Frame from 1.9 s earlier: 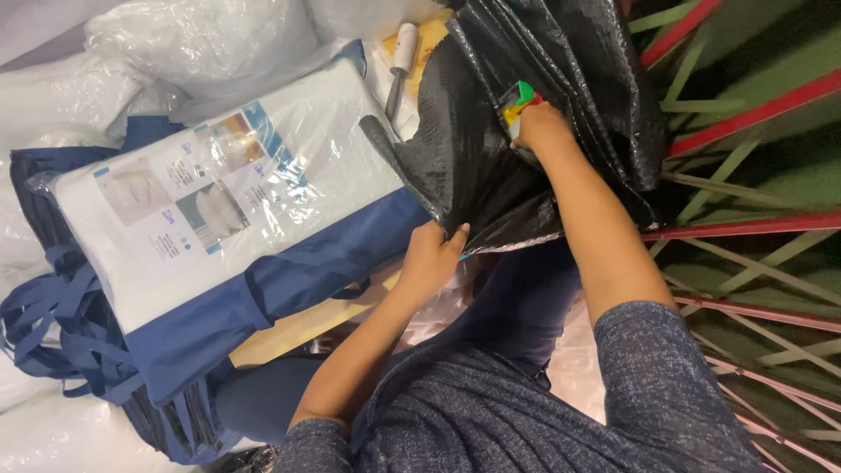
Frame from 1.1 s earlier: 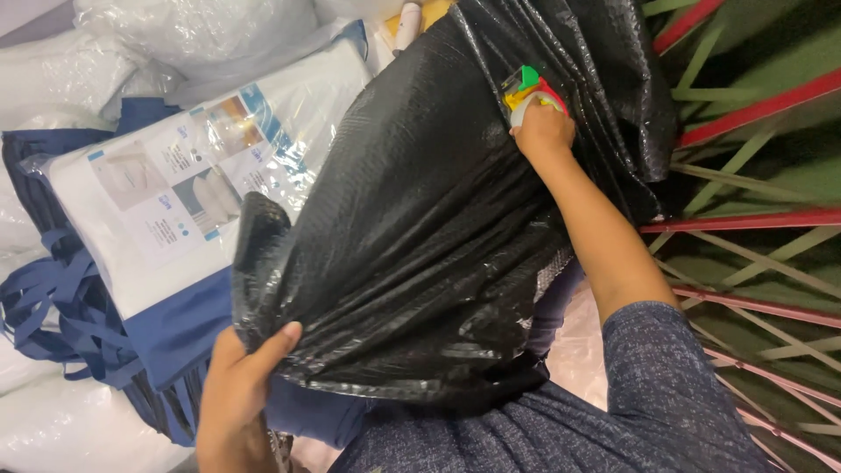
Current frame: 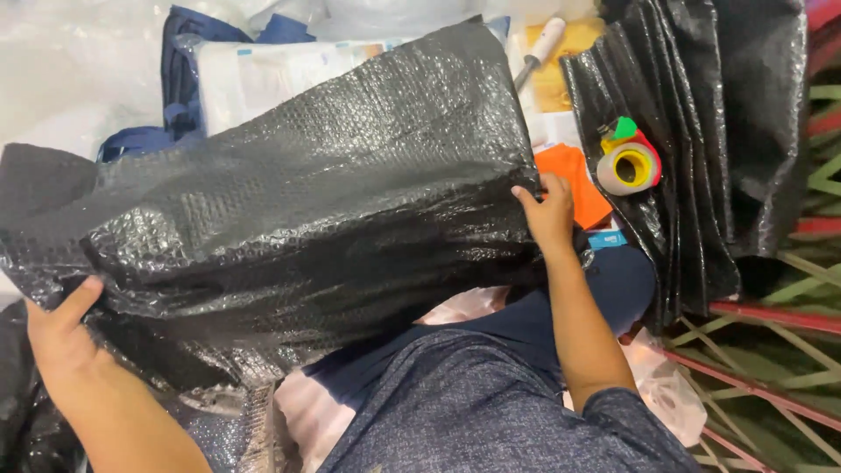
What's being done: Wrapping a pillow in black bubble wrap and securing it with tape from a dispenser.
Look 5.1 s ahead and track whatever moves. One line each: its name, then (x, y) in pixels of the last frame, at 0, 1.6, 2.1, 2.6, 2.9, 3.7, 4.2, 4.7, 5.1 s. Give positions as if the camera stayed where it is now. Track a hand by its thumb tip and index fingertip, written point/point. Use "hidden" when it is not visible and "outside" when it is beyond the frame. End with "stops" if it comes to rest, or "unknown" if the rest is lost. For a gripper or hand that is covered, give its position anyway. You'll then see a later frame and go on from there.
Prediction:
black bubble wrap sheet: (302, 210) (280, 240) (311, 249) (327, 269) (354, 260) (349, 272) (336, 273) stops
white pillow in blue and clear bag: (282, 72) (282, 72) (282, 72) (282, 72) (282, 72) (282, 72) (346, 75) (322, 38) (355, 103)
left hand: (93, 292)/(51, 251) (130, 294)/(133, 283) unknown
right hand: (518, 193)/(533, 187) (442, 175)/(438, 153) (627, 164)/(628, 140) (663, 188)/(679, 161) (676, 206)/(694, 188) (475, 151)/(478, 136) (495, 64)/(504, 51) outside (512, 46)/(517, 39)

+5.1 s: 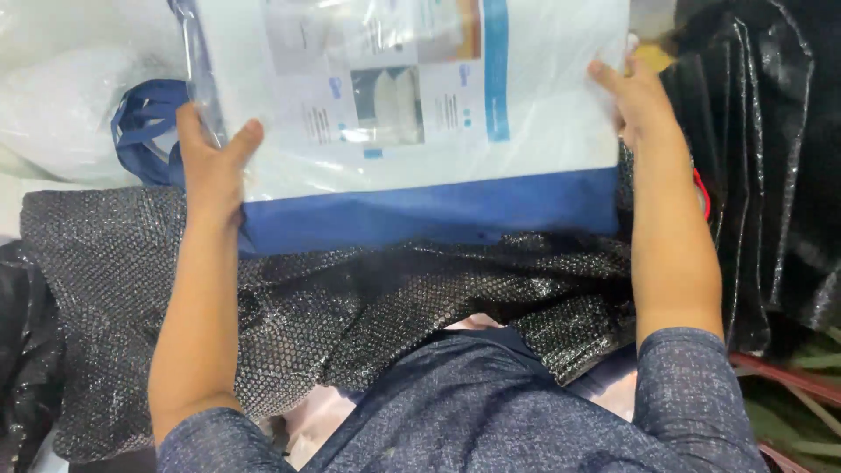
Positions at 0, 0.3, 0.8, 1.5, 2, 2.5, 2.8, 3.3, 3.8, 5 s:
black bubble wrap sheet: (368, 302) (368, 302) (376, 284) (356, 248) (274, 288) (251, 253) (237, 236) (245, 232) (256, 234) (420, 282)
white pillow in blue and clear bag: (420, 105) (436, 128) (508, 109) (539, 89) (501, 142) (480, 185) (479, 195) (439, 231) (447, 222) (447, 222)
left hand: (255, 130)/(217, 102) (237, 140)/(220, 110) (340, 221)/(319, 172) (233, 25)/(227, 20) (250, 142)/(211, 87) (220, 208)/(198, 207) (184, 154)/(119, 130) (193, 143)/(174, 144) (238, 124)/(219, 93) (275, 110)/(265, 109)
right hand: (595, 73)/(599, 65) (608, 95)/(611, 81) (710, 56)/(718, 29) (816, 58)/(802, 34) (718, 144)/(703, 121) (652, 178)/(643, 158) (668, 188)/(651, 167) (591, 204)/(602, 205) (640, 150)/(659, 109) (670, 101)/(680, 104)

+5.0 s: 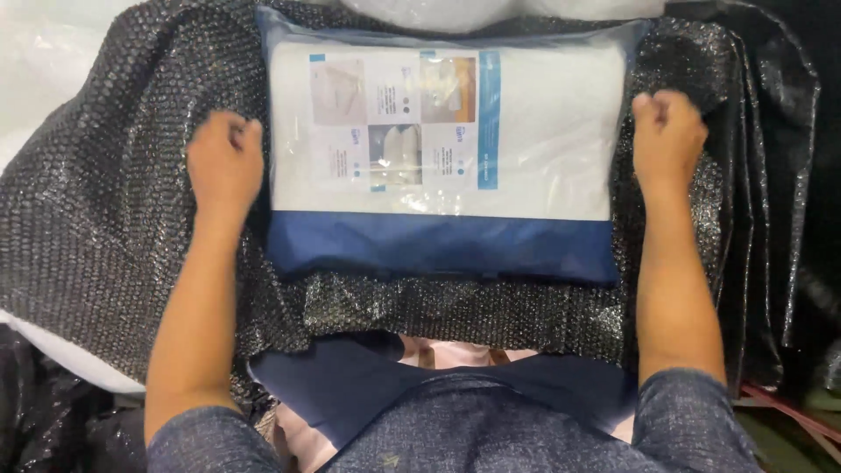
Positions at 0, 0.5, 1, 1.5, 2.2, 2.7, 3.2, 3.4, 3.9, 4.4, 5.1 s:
black bubble wrap sheet: (394, 309) (393, 368) (393, 368) (404, 375) (412, 375) (428, 375) (428, 372) (428, 370) (422, 363) (433, 358) (437, 334)
white pillow in blue and clear bag: (444, 155) (442, 176) (427, 205) (401, 232) (407, 229) (436, 239) (440, 237) (440, 237) (450, 233) (449, 226) (445, 216)
left hand: (252, 130)/(242, 130) (287, 210)/(269, 203) (262, 256)/(241, 243) (262, 269)/(240, 267) (266, 275)/(255, 243) (299, 280)/(280, 248) (279, 276)/(268, 254) (188, 273)/(161, 258) (142, 242)/(74, 245) (38, 174)/(20, 163) (318, 264)/(291, 250)
right hand: (644, 102)/(654, 104) (580, 170)/(607, 156) (566, 216)/(595, 202) (597, 208)/(609, 202) (715, 190)/(730, 187) (824, 190)/outside unknown

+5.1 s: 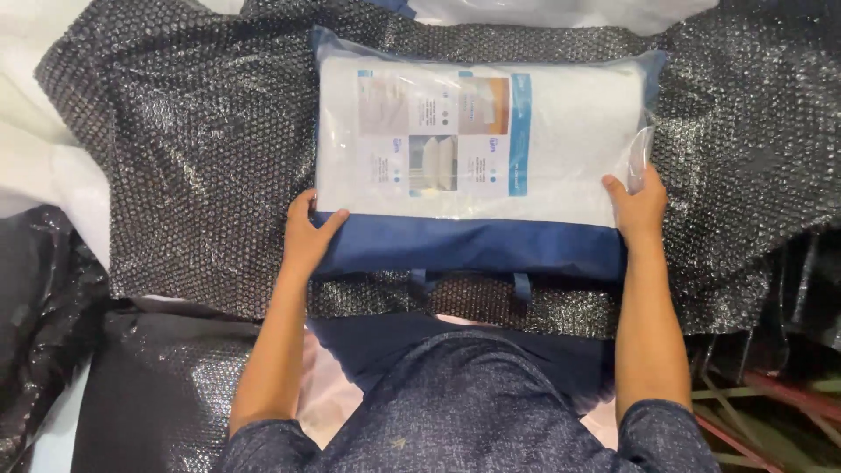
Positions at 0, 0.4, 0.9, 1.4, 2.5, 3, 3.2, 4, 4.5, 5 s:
black bubble wrap sheet: (453, 296) (453, 296) (453, 296) (453, 296) (576, 211) (530, 225) (510, 237) (220, 223) (213, 196) (435, 184)
white pillow in blue and clear bag: (480, 164) (455, 164) (467, 172) (575, 214) (575, 214) (575, 214) (575, 214) (575, 214) (575, 214) hidden
left hand: (343, 209)/(317, 194) (319, 217)/(286, 201) (328, 214)/(300, 201) (358, 226)/(338, 198) (549, 248)/(529, 207) (500, 295)/(493, 265) (490, 299)/(474, 267) (125, 328)/(143, 336) (172, 268)/(158, 259) (477, 308)/(487, 313)
right hand: (602, 176)/(634, 159) (586, 178)/(614, 160) (588, 184)/(616, 171) (734, 284)/(787, 300) (542, 290)/(532, 282) (526, 168)/(565, 126) (498, 174)/(533, 132) (486, 148)/(498, 121) (530, 123)/(530, 114) (531, 229)/(529, 160)

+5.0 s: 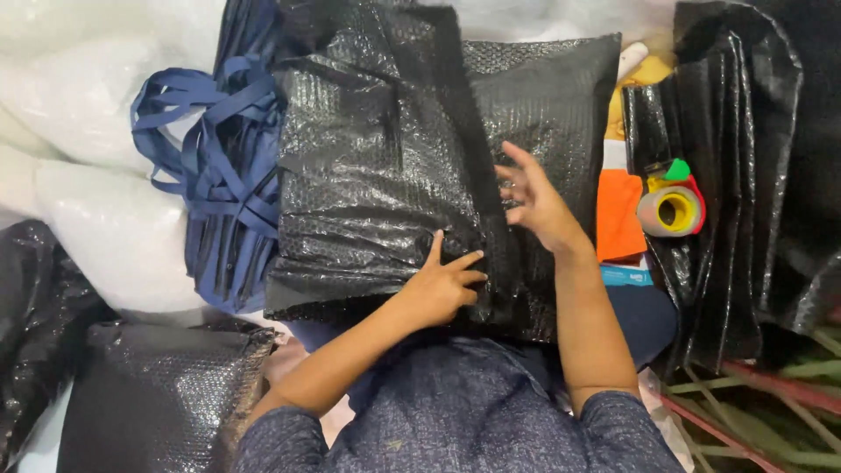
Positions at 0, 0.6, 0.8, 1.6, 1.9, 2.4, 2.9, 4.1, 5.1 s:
black bubble wrap sheet: (420, 177) (434, 177) (433, 175) (424, 153) (420, 148) (427, 154) (441, 171) (445, 189) (443, 189)
left hand: (458, 294)/(468, 299) (444, 339)/(470, 320) (429, 290)/(446, 269) (300, 20)/(289, 10) (298, 17)/(279, 7) (383, 85)/(376, 51) (433, 227)/(438, 195) (435, 259)/(438, 238) (450, 269)/(458, 250)
right hand: (507, 210)/(507, 147) (539, 197)/(551, 187) (549, 117)/(575, 109) (540, 54)/(534, 47) (541, 50)/(534, 47) (493, 111)/(506, 76) (488, 223)/(498, 195) (543, 237)/(545, 223) (656, 383)/(693, 370)

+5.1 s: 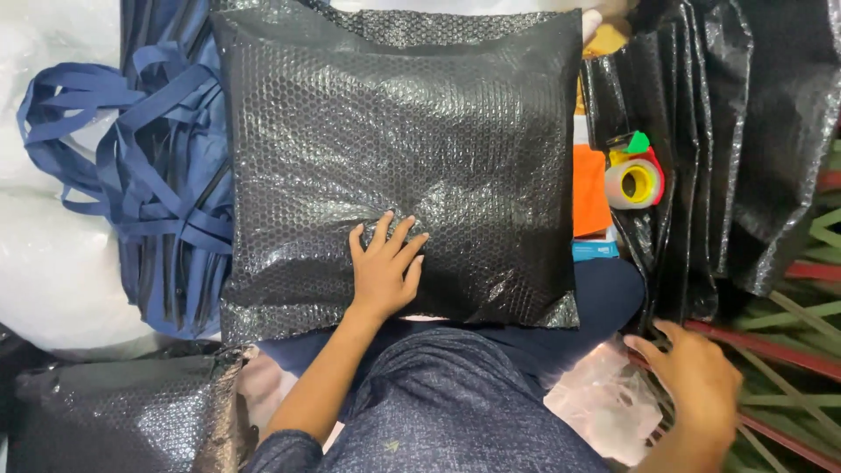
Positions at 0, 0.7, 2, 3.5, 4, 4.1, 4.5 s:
black bubble wrap sheet: (401, 171) (405, 163) (392, 158) (393, 190) (385, 171) (386, 164) (401, 166)
left hand: (418, 255)/(425, 234) (450, 246)/(446, 203) (464, 245)/(464, 203) (258, 210)/(222, 176) (266, 240)/(211, 213) (298, 243)/(254, 201) (406, 238)/(397, 195)
right hand: (627, 338)/(659, 321) (505, 197)/(507, 166) (535, 130)/(532, 109) (521, 195)/(555, 159) (506, 230)/(549, 200) (509, 233)/(553, 203) (528, 214)/(570, 182)

